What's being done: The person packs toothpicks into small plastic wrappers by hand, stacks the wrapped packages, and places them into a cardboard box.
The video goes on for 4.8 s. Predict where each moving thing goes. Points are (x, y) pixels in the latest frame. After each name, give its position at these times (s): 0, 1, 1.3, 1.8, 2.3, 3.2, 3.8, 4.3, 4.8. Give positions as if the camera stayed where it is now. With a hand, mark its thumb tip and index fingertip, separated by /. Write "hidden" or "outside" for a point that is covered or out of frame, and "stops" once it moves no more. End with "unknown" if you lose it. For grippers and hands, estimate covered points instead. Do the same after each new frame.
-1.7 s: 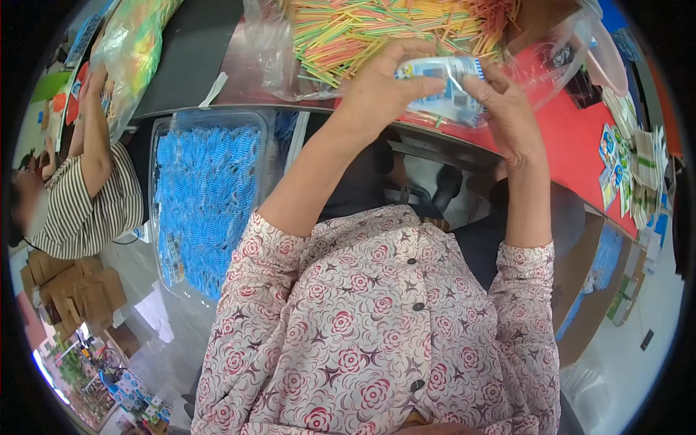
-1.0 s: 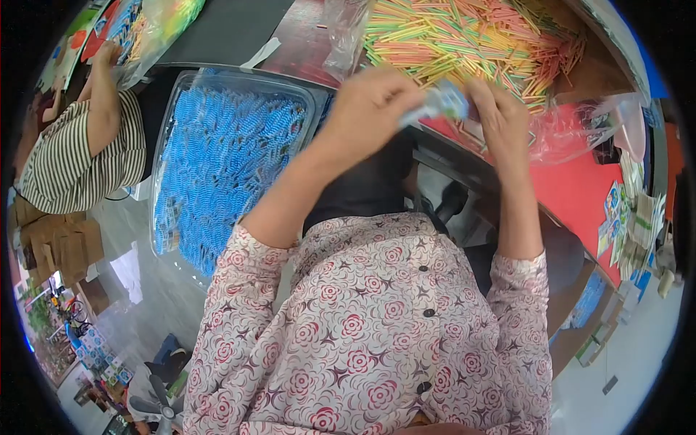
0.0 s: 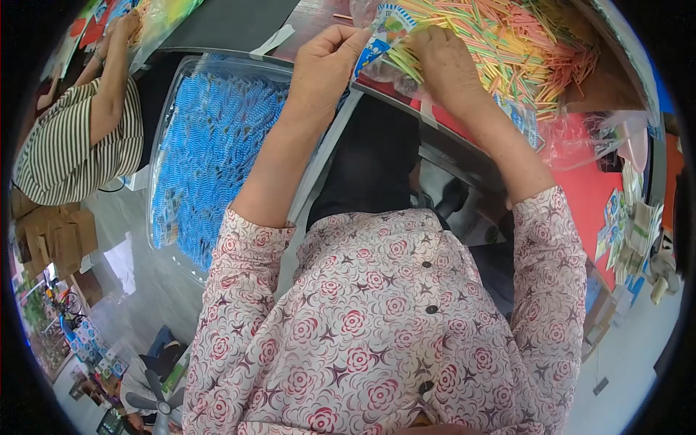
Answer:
blue and clear plastic wrapper: (383, 38) (437, 53) (452, 68) (476, 74) (474, 72) (508, 85) (552, 138) (612, 154) (608, 142)
bunch of colored toothpicks: hidden (492, 46) (531, 54) (538, 72) (513, 63) (497, 90) (544, 142) (602, 153) hidden
left hand: (368, 35)/(374, 40) (425, 54)/(421, 53) (439, 66)/(432, 59) (463, 71)/(457, 69) (463, 68)/(457, 65) (491, 82)/(492, 74) (542, 140)/(544, 118) (505, 109)/(509, 97) (526, 123)/(525, 113)
right hand: (424, 52)/(420, 41) (486, 38)/(481, 35) (554, 47)/(537, 37) (552, 70)/(528, 51) (524, 52)/(499, 31) (524, 78)/(514, 68) (548, 147)/(539, 138) (606, 154)/(600, 153) (622, 163)/(621, 157)

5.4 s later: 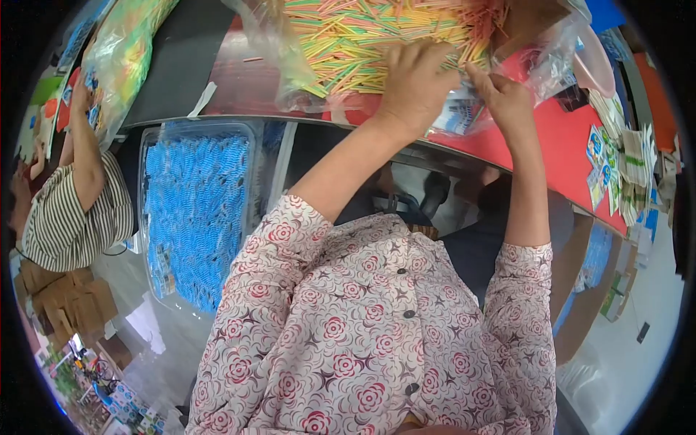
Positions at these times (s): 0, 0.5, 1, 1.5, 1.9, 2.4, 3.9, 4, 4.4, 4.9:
blue and clear plastic wrapper: (458, 100) (423, 104) (327, 80) (311, 67) (317, 62) (324, 54) (377, 59) (384, 56) (359, 45) (366, 66)
bunch of colored toothpicks: hidden hidden hidden hidden (390, 12) (371, 16) (415, 17) (407, 22) (391, 15) (360, 36)
left hand: (450, 86)/(449, 76) (417, 94)/(410, 72) (318, 75)/(318, 76) (302, 64)/(307, 68) (305, 61)/(311, 63) (318, 57)/(321, 57) (371, 58)/(368, 56) (373, 54)/(370, 52) (356, 46)/(351, 40) (360, 51)/(356, 52)
right hand: (473, 80)/(475, 84) (442, 89)/(436, 85) (369, 40)/(374, 33) (364, 39)/(365, 31) (381, 13)/(381, 17) (374, 28)/(379, 28) (409, 20)/(397, 9) (417, 17)/(402, 4) (414, 18)/(413, 0) (375, 13)/outside

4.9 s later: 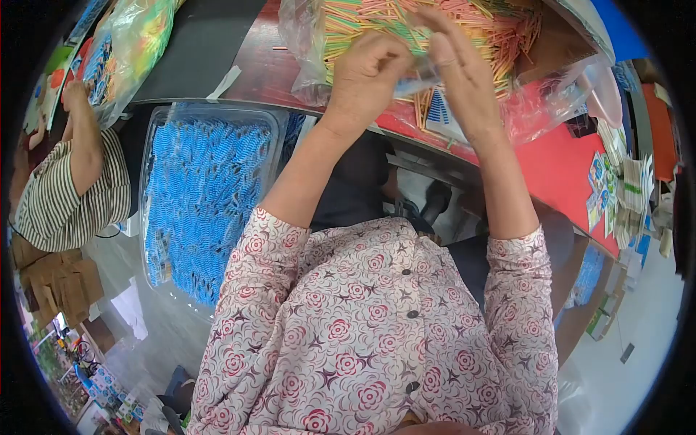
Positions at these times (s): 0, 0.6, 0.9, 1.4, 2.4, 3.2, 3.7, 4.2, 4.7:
blue and clear plastic wrapper: (419, 76) (377, 56) (388, 63) (413, 81) (434, 62) (597, 146) (570, 101) stops
blue and clear plastic wrapper: (446, 116) (446, 116) (446, 116) (446, 116) (446, 116) (446, 116) (446, 116) (446, 116) (479, 120)
bunch of colored toothpicks: (408, 44) (370, 66) (382, 73) (402, 90) (426, 72) (591, 148) hidden hidden hidden
few green toothpicks: hidden hidden (443, 42) (440, 59) (431, 69) (594, 148) hidden hidden hidden
left hand: (407, 59)/(403, 59) (365, 49)/(362, 47) (369, 60)/(367, 58) (398, 72)/(393, 69) (425, 78)/(423, 69) (450, 93)/(453, 88) (406, 97)/(405, 92) (470, 105)/(467, 99) (480, 109)/(486, 99)
right hand: (438, 28)/(436, 2) (413, 68)/(414, 60) (464, 56)/(464, 45) (460, 71)/(465, 65) (445, 62)/(438, 56) (593, 149)/(589, 145) (559, 107)/(564, 118) (518, 118)/(515, 108) (499, 100)/(497, 101)

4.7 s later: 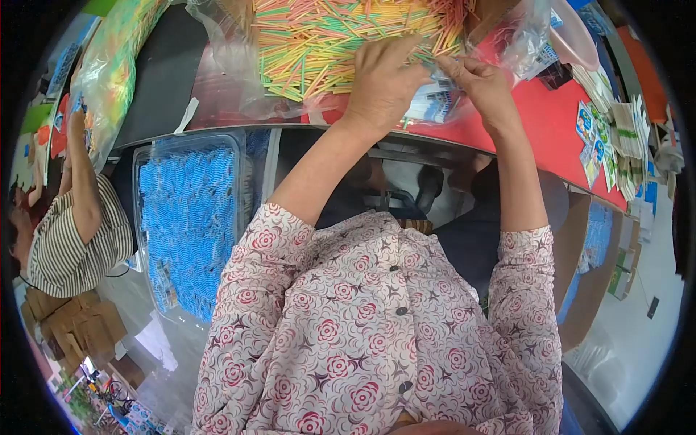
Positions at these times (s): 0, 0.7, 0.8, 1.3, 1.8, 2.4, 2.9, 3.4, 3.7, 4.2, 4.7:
blue and clear plastic wrapper: (435, 92) (404, 101) (378, 89) (307, 49) (307, 48) (297, 45) (309, 38) (343, 56) (348, 62) (354, 69) (364, 72)
bunch of colored toothpicks: hidden hidden hidden hidden (367, 39) (396, 9) (375, 25) (426, 3) outside (390, 5) (396, 15)
left hand: (422, 79)/(424, 67) (391, 88)/(394, 82) (358, 74)/(362, 67) (278, 57)/(286, 58) (282, 57)/(289, 59) (274, 53)/(280, 55) (285, 46)/(292, 45) (317, 60)/(314, 56) (321, 65)/(318, 59) (326, 67)/(322, 60) (334, 69)/(334, 63)
right hand: (446, 66)/(447, 68) (413, 75)/(413, 76) (395, 62)/(398, 63) (373, 52)/(366, 34) (375, 47)/(370, 29) (387, 7)/(378, 13) (370, 28)/(371, 25) outside outside outside (396, 2)/(371, 1)

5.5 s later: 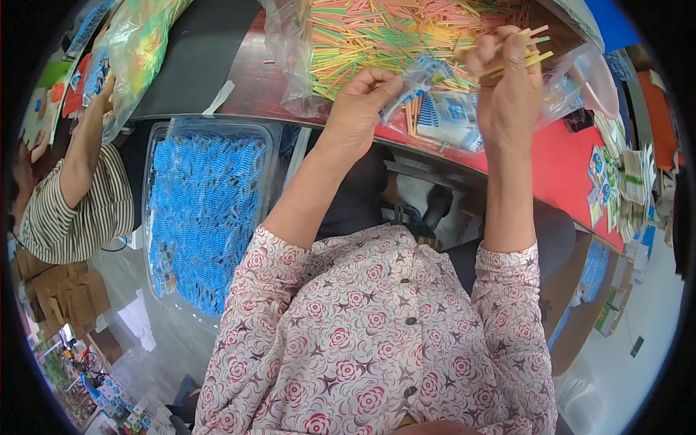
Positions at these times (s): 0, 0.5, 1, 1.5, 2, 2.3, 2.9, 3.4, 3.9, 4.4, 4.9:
blue and clear plastic wrapper: (413, 84) (418, 89) (426, 96) (430, 94) (437, 91) (435, 97) (441, 99) (437, 101) (439, 77) (432, 64) (452, 88)
bunch of colored toothpicks: (513, 52) (491, 62) (464, 72) (529, 71) (500, 68) (494, 73) (483, 72) (475, 68) (471, 44) (429, 72) (446, 97)
left hand: (401, 86)/(401, 83) (403, 80)/(396, 77) (413, 90)/(411, 82) (421, 95)/(418, 93) (427, 96)/(418, 95) (427, 91)/(413, 91) (428, 95)/(416, 95) (425, 90)/(415, 91) (424, 53)/(425, 63) (408, 49)/(417, 59) (431, 72)/(437, 81)
right hand: (516, 41)/(490, 37) (481, 55)/(463, 63) (449, 77)/(442, 89) (550, 49)/(523, 40) (508, 51)/(479, 41) (498, 61)/(473, 53) (473, 62)/(452, 63) (465, 63)/(441, 53) (461, 37)/(442, 34) (481, 1)/outside (498, 18)/(447, 5)

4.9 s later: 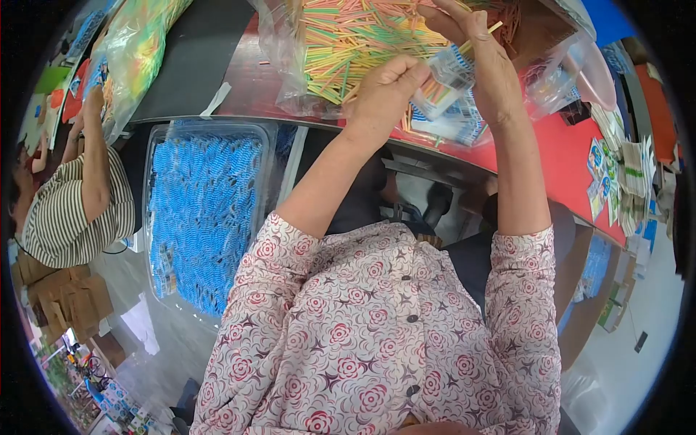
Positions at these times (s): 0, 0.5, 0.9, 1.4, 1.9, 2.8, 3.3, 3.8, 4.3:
blue and clear plastic wrapper: (444, 82) (447, 84) (446, 82) (459, 91) (524, 123) (564, 94) (554, 92) stops
blue and clear plastic wrapper: (452, 123) (452, 123) (452, 123) (452, 123) (452, 123) (452, 123) (465, 110) (475, 128) (345, 53)
bunch of colored toothpicks: (437, 90) (441, 96) (441, 95) (464, 106) (531, 133) hidden hidden hidden hidden
left hand: (422, 66)/(428, 75) (428, 73)/(433, 82) (424, 70)/(434, 75) (462, 100)/(462, 93) (490, 119)/(492, 109) (460, 103)/(454, 95) (458, 96)/(460, 89) (468, 121)/(463, 99) (320, 65)/(323, 68)
right hand: (483, 8)/outside (476, 44)/(451, 30) (505, 46)/(483, 25) (471, 112)/(466, 99) (549, 141)/(544, 128) (576, 99)/(580, 98) (498, 94)/(501, 96) (492, 121)/(487, 119) (392, 66)/(395, 65)

